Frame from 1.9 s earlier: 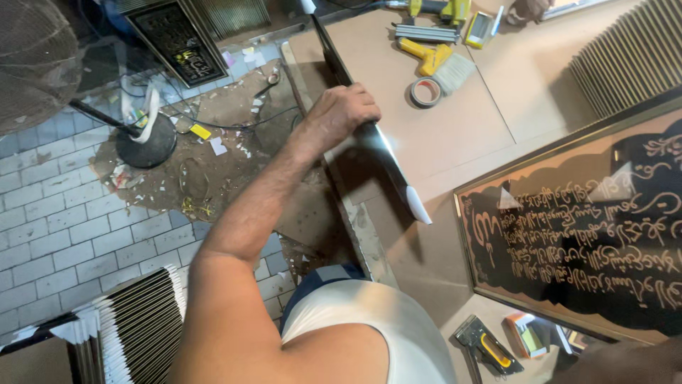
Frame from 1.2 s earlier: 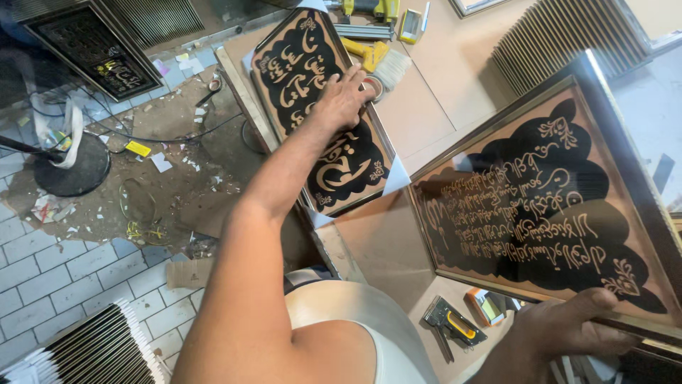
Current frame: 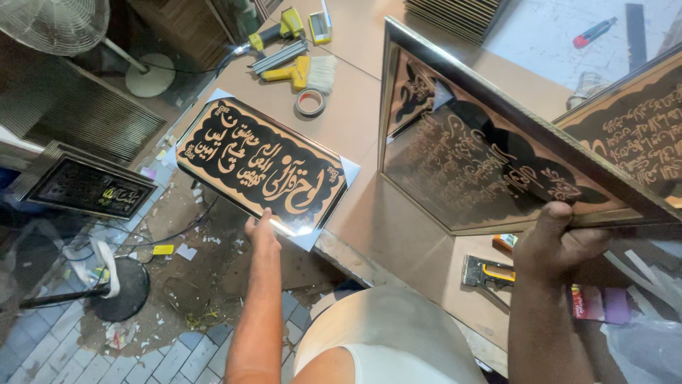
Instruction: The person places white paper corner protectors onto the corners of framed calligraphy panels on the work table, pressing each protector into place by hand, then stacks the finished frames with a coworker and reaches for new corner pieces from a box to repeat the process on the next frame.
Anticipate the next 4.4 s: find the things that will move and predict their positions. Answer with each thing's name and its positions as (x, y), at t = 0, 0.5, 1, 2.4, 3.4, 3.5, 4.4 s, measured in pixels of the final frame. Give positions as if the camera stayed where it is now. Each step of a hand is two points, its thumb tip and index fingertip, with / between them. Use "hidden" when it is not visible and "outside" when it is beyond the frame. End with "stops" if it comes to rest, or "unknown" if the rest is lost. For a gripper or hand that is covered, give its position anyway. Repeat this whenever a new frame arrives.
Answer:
black and gold calligraphy frame with white corners: (261, 165) (252, 138) hidden (370, 159) stops
black-edged calligraphy frame with tan backing: (496, 149) (492, 154) outside outside outside (573, 271) (414, 209)
metal staple gun with yellow grip: (488, 275) (488, 275) (488, 275) (488, 275) (488, 275) (499, 272) (488, 313)
white paper corner protector: hidden hidden hidden (589, 186) (522, 317) (508, 317) (474, 288)
left hand: (266, 199)/(253, 203) (254, 157)/(222, 157) (557, 229)/(603, 181) (615, 212)/outside (525, 351)/(552, 324) (502, 349)/(514, 332) (475, 306)/(471, 293)
right hand: (559, 212)/(588, 182) (551, 199)/(565, 182) (555, 268)/(543, 231) (656, 242)/outside (516, 258)/(528, 247) (505, 284)/(520, 261) (484, 320)/(491, 315)

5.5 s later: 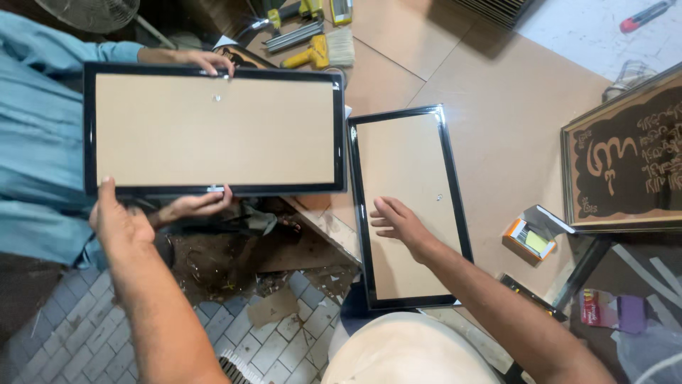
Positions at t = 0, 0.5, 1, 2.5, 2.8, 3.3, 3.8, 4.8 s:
black-edged calligraphy frame with tan backing: (407, 208) (407, 208) (407, 208) (407, 208) (407, 208) (407, 208) (414, 205) (345, 204)
bundle of calligraphy frames: (215, 130) (272, 154) (416, 146) (671, 90) outside (632, 185) stops
left hand: (103, 170)/(105, 174) (243, 211)/(244, 208) (308, 192)/(278, 167) outside outside (376, 250)/(357, 233) (395, 254)/(378, 240) (455, 256)/(439, 261)
right hand: (379, 203)/(376, 203) (391, 198)/(384, 206) (542, 169)/(508, 181) (582, 207)/(678, 219) (614, 191)/(623, 205) (566, 287)/(629, 289) (468, 295)/(454, 267) (495, 294)/(513, 273)

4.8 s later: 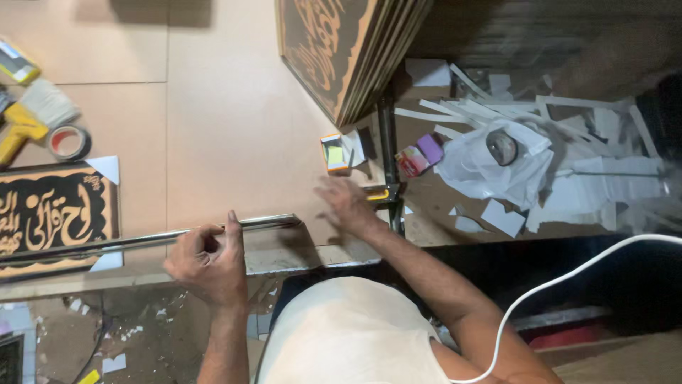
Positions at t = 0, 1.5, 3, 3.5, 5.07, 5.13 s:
black-edged calligraphy frame with tan backing: (149, 247) (124, 224) (124, 250) (136, 241) stops
metal staple gun with yellow grip: (375, 194) (375, 194) (356, 203) (328, 221) (328, 213) (328, 213)
white paper corner protector: hidden hidden (250, 159) (229, 143) (217, 144) (217, 144)
white paper corner protector: hidden (347, 162) (295, 200) (293, 206) stops
left hand: (231, 220)/(220, 235) (271, 204)/(268, 185) (272, 218)/(271, 214) (278, 223)/(271, 211) outside outside
right hand: (325, 213)/(322, 188) (363, 180)/(364, 177) (347, 226)/(356, 195) (324, 230)/(337, 223) (148, 268)/(158, 245) (127, 276)/(140, 251)

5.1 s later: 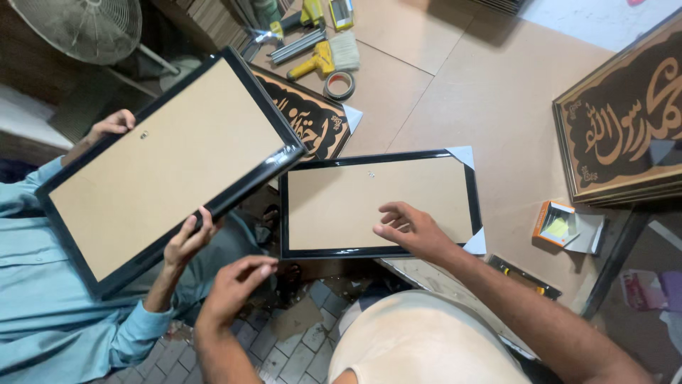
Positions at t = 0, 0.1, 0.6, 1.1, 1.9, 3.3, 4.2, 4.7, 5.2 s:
black-edged calligraphy frame with tan backing: (378, 205) (378, 205) (378, 205) (378, 205) (378, 205) (395, 201) (378, 224) (668, 222) (656, 235)
bundle of calligraphy frames: (168, 171) (168, 171) (279, 198) (372, 192) (459, 129) outside stops
white paper corner protector: (461, 156) (461, 156) (461, 156) hidden hidden (484, 154) (426, 176) hidden hidden
left hand: (270, 270)/(273, 264) (235, 270)/(237, 262) (144, 228)/(156, 224) (312, 193)/(330, 189) (425, 96)/(416, 88) (330, 193)/(307, 184) (408, 312)/(409, 282) (646, 192)/(668, 156) (658, 199)/outside
right hand: (379, 228)/(383, 211) (365, 224)/(369, 206) (381, 242)/(377, 219) (515, 229)/(499, 220) (589, 181)/(559, 177) (490, 221)/(507, 198) (474, 242)/(462, 214) (650, 301)/outside (671, 301)/(672, 297)

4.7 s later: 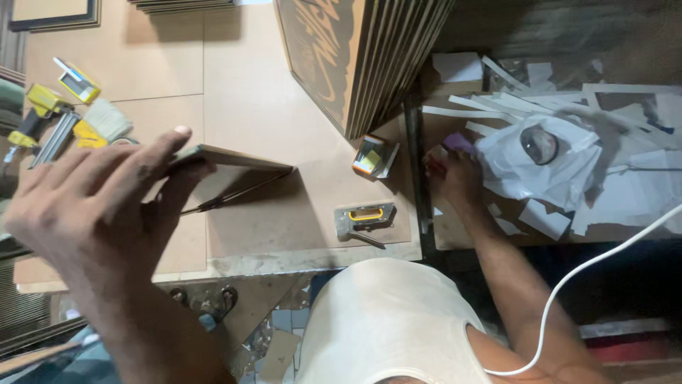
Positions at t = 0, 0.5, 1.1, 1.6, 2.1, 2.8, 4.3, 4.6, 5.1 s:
black-edged calligraphy frame with tan backing: (218, 176) (155, 219) (57, 267) (54, 286) (73, 277) (205, 273) (199, 237) (201, 245) (168, 250)
metal staple gun with yellow grip: (364, 220) (364, 220) (364, 220) (364, 220) (364, 220) (336, 226) (344, 220) (357, 208) (357, 208)
white paper corner protector: hidden hidden hidden hidden hidden (94, 260) (105, 247) (80, 236) (50, 258)
white paper corner protector: hidden hidden hidden hidden hidden (175, 174) hidden (152, 163) hidden
white paper corner protector: hidden hidden hidden (160, 143) (191, 181) (312, 256) (312, 235) (307, 233) hidden
left hand: (200, 161)/(177, 133) (170, 175)/(154, 134) (138, 181)/(107, 155) (154, 204)/(54, 145) (148, 219)/(108, 197) (313, 289)/(313, 284) (245, 256)/(215, 262) (206, 287)/(171, 293) (185, 234)/(177, 235)
right hand: (429, 171)/(442, 155) (441, 161)/(443, 157) (428, 166)/(433, 156) (223, 160)/(227, 142) (204, 191)/(200, 174) (344, 236)/(339, 213) (341, 248)/(342, 221) (319, 254)/(297, 233) (419, 168)/(436, 154)

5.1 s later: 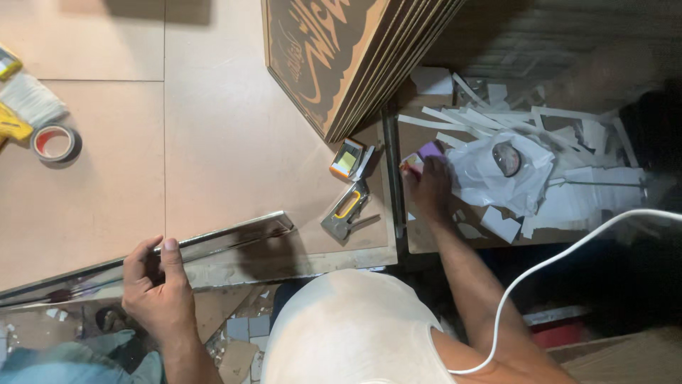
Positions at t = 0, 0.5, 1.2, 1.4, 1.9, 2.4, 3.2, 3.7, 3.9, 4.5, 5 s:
black-edged calligraphy frame with tan backing: (144, 259) (125, 273) (125, 260) (127, 261) (61, 302) (119, 279) (100, 290) (63, 308) (21, 315) outside outside
single framed calligraphy panel: (318, 53) (318, 53) (318, 53) (318, 53) (318, 53) (318, 53) (318, 53) (318, 53) (318, 53) (305, 30) outside
metal staple gun with yellow grip: (346, 210) (346, 210) (346, 210) (346, 210) (346, 210) (332, 227) (291, 233) (320, 226) (340, 210) stops
white paper corner protector: hidden hidden hidden hidden hidden (6, 315) outside outside outside hidden hidden
white paper corner protector: hidden hidden hidden hidden hidden (189, 171) (176, 173) (145, 180) (102, 188) (89, 203) outside
white paper corner protector: hidden (420, 163) (274, 197) (280, 202) (247, 211) (265, 226) (257, 229) (228, 237) (182, 250) (170, 271) hidden
left hand: (170, 241)/(159, 242) (262, 233)/(251, 220) (260, 206)/(247, 187) (260, 212)/(253, 201) (244, 223)/(237, 212) (273, 241)/(270, 242) (262, 245)/(254, 234) (233, 252)/(223, 242) (189, 269)/(176, 256) (168, 275)/(155, 260) (158, 256)/(147, 244)
right hand: (399, 174)/(416, 162) (423, 164)/(425, 160) (286, 204)/(290, 199) (285, 209)/(288, 199) (295, 209)/(299, 195) (331, 241)/(337, 228) (269, 246)/(289, 238) (292, 243)/(315, 227) (323, 168)/(340, 148) outside (273, 28)/outside

